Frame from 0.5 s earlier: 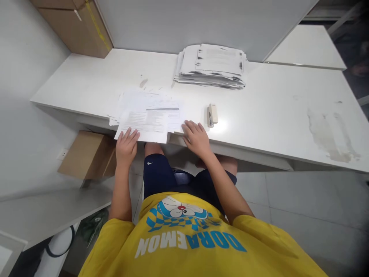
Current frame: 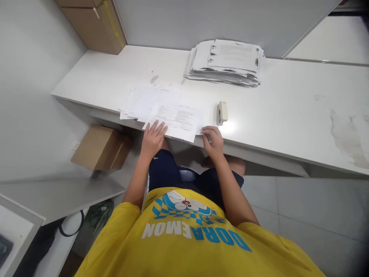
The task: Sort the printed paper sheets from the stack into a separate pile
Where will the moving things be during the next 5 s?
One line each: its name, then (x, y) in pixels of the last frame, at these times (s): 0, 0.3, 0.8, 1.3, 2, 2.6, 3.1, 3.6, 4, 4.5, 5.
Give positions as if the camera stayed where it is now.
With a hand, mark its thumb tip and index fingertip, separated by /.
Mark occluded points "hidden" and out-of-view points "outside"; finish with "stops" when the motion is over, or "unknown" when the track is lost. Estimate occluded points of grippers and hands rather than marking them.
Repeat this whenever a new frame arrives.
printed paper sheets with dense text: (176, 122) (188, 125) (197, 139) (247, 120) (243, 123) (239, 137) (247, 138) (246, 136) (245, 130) (247, 128) (247, 127)
left hand: (161, 135)/(168, 128) (174, 138)/(182, 131) (185, 152)/(196, 151) (198, 132)/(192, 108) (202, 125)/(200, 112) (218, 120)/(224, 108) (220, 126)/(228, 115) (218, 126)/(228, 114) (220, 123)/(227, 110) (221, 119)/(225, 112) (219, 119)/(224, 113)
right hand: (203, 135)/(199, 135) (210, 140)/(206, 140) (219, 145)/(224, 137) (266, 127)/(272, 123) (253, 137)/(258, 136) (263, 148)/(273, 138) (270, 150)/(281, 143) (266, 149)/(274, 142) (263, 146)/(273, 138) stops

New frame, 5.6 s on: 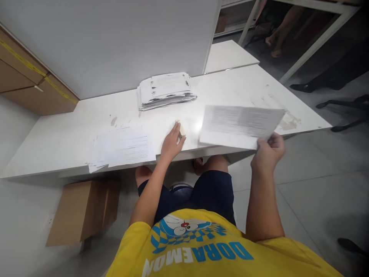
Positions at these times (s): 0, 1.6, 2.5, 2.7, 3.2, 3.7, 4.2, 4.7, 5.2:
printed paper sheets with dense text: (240, 127) (170, 89) stops
printed paper sheets with sparse lines: (124, 147) (124, 152) (166, 171) (171, 172) (179, 165) (178, 162) (181, 164) (174, 164) (178, 163)
mostly blank paper sheets: hidden hidden (131, 161) (136, 164) (144, 160) (146, 159) (145, 167) (137, 158) (134, 160)
left hand: (185, 137)/(181, 122) (122, 169)/(130, 160) (153, 181)/(162, 168) (157, 181)/(164, 167) (157, 180)/(145, 171) (153, 170)/(153, 169) (142, 177)/(146, 183) (135, 166)/(133, 164) (120, 166)/(123, 164)
right hand: (254, 139)/(261, 131) (216, 155)/(212, 153) (178, 170)/(173, 166) (174, 176)/(176, 165) (187, 170)/(188, 164) (185, 170)/(185, 164) (187, 169)/(187, 164) (181, 171)/(181, 164) (186, 168)/(186, 162)

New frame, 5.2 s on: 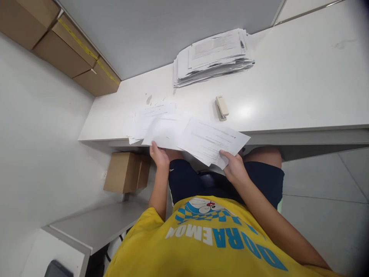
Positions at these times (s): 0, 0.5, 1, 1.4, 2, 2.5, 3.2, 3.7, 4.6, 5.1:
printed paper sheets with sparse lines: (212, 142) (216, 148) (240, 117) (231, 112) (232, 134) (235, 134) (237, 130) (249, 126) (252, 117) (251, 17)
mostly blank paper sheets: (165, 132) (152, 122) stops
left hand: (152, 139)/(154, 137) (153, 151)/(152, 149) (196, 126)/(194, 119) (199, 124)/(195, 115) (193, 131)/(192, 130) (200, 134)/(199, 130) (206, 134)/(207, 127) (217, 121)/(225, 107) (212, 121)/(225, 110) (218, 123)/(226, 109)
right hand: (219, 149)/(221, 143) (229, 152)/(232, 146) (262, 117)/(266, 115) (257, 119)/(266, 109) (260, 135)/(263, 124) (264, 127)/(267, 111) (268, 125)/(268, 105) (281, 122)/(283, 99) (286, 111)/(289, 91) (292, 0)/outside

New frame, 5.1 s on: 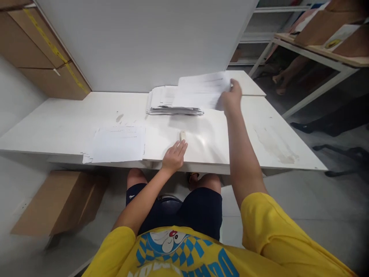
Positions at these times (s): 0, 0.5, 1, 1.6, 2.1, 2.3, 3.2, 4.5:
printed paper sheets with sparse lines: (203, 91) (191, 98) (179, 105) stops
mostly blank paper sheets: (118, 144) (118, 144) (111, 151) (130, 178) (150, 181) (160, 182) (192, 154) (195, 164)
left hand: (180, 155)/(187, 145) (188, 161)/(196, 154) (185, 181)/(193, 172) (135, 184)/(137, 174) (149, 185)/(150, 177) (159, 189)/(157, 180) (166, 153)/(163, 146) (167, 157)/(167, 149)

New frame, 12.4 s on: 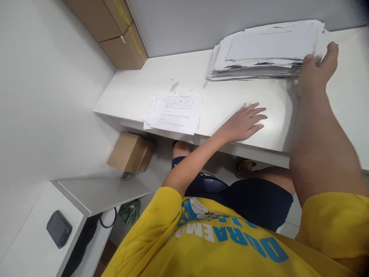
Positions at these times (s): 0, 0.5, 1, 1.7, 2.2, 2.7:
printed paper sheets with short paragraphs: (176, 113) (175, 113) (181, 123) (210, 131) (216, 132) (219, 134)
printed paper sheet with handwritten marks: hidden hidden (174, 106) (176, 123) (180, 120) (168, 112)
left hand: (259, 124)/(264, 118) (201, 131)/(199, 114) (183, 136)/(191, 127) (198, 144)/(208, 133) (164, 128)/(167, 133) (150, 122)/(153, 124)
right hand: (307, 59)/(323, 39) (332, 105)/(364, 94) (312, 156)/(301, 145) (216, 143)/(217, 141) (220, 143)/(221, 144) (225, 147)/(224, 148)

